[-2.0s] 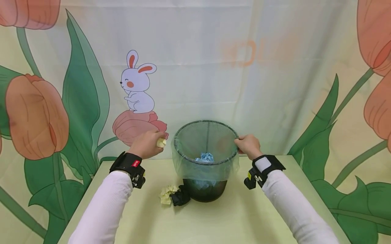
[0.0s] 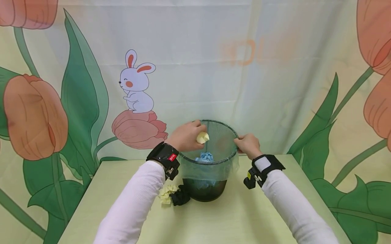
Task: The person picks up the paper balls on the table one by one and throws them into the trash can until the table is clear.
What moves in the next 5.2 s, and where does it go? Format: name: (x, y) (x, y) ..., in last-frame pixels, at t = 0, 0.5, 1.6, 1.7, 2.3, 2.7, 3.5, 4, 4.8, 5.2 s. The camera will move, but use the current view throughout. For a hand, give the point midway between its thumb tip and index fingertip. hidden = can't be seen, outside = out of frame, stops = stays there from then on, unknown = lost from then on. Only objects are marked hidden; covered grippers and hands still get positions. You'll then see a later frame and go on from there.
crumpled yellow paper ball: (167, 195) (167, 195) (167, 195) (167, 195) (167, 195) (167, 195) (167, 195) (167, 198) (165, 203) (166, 202)
left hand: (199, 138) (201, 136) (177, 134) (174, 135) (162, 149) (165, 165) (172, 185) (171, 191) (165, 196) (165, 196)

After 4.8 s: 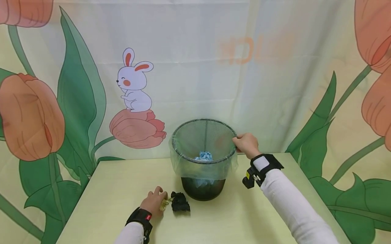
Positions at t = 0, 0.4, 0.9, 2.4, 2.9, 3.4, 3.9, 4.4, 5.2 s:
crumpled yellow paper ball: (164, 203) (165, 202) (163, 200) (160, 160) (160, 147) (170, 139) (182, 133) (195, 135) (205, 140)
left hand: (163, 196) (164, 196) (161, 194) (159, 158) (159, 146) (166, 139) (176, 134) (188, 135) (197, 140)

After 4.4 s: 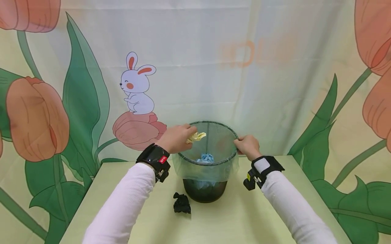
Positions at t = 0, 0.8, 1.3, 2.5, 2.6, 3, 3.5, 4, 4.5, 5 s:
crumpled yellow paper ball: (196, 137) (206, 141) (210, 159) stops
black paper ball: (181, 204) (181, 204) (181, 204) (181, 204) (181, 204) (181, 204) (181, 204) (181, 204) (186, 209) (183, 213)
left hand: (190, 137) (199, 142) (199, 141) (167, 153) (166, 156) (168, 169) (175, 184) (185, 192) (187, 200) (184, 206)

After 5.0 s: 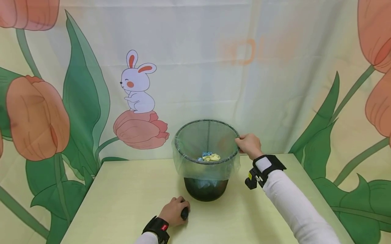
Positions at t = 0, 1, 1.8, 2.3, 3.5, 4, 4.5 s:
black paper ball: (184, 211) (175, 207) (163, 191) (160, 181) (162, 146) (174, 141) (184, 140)
left hand: (185, 205) (176, 199) (166, 184) (163, 175) (165, 144) (175, 140) (185, 139)

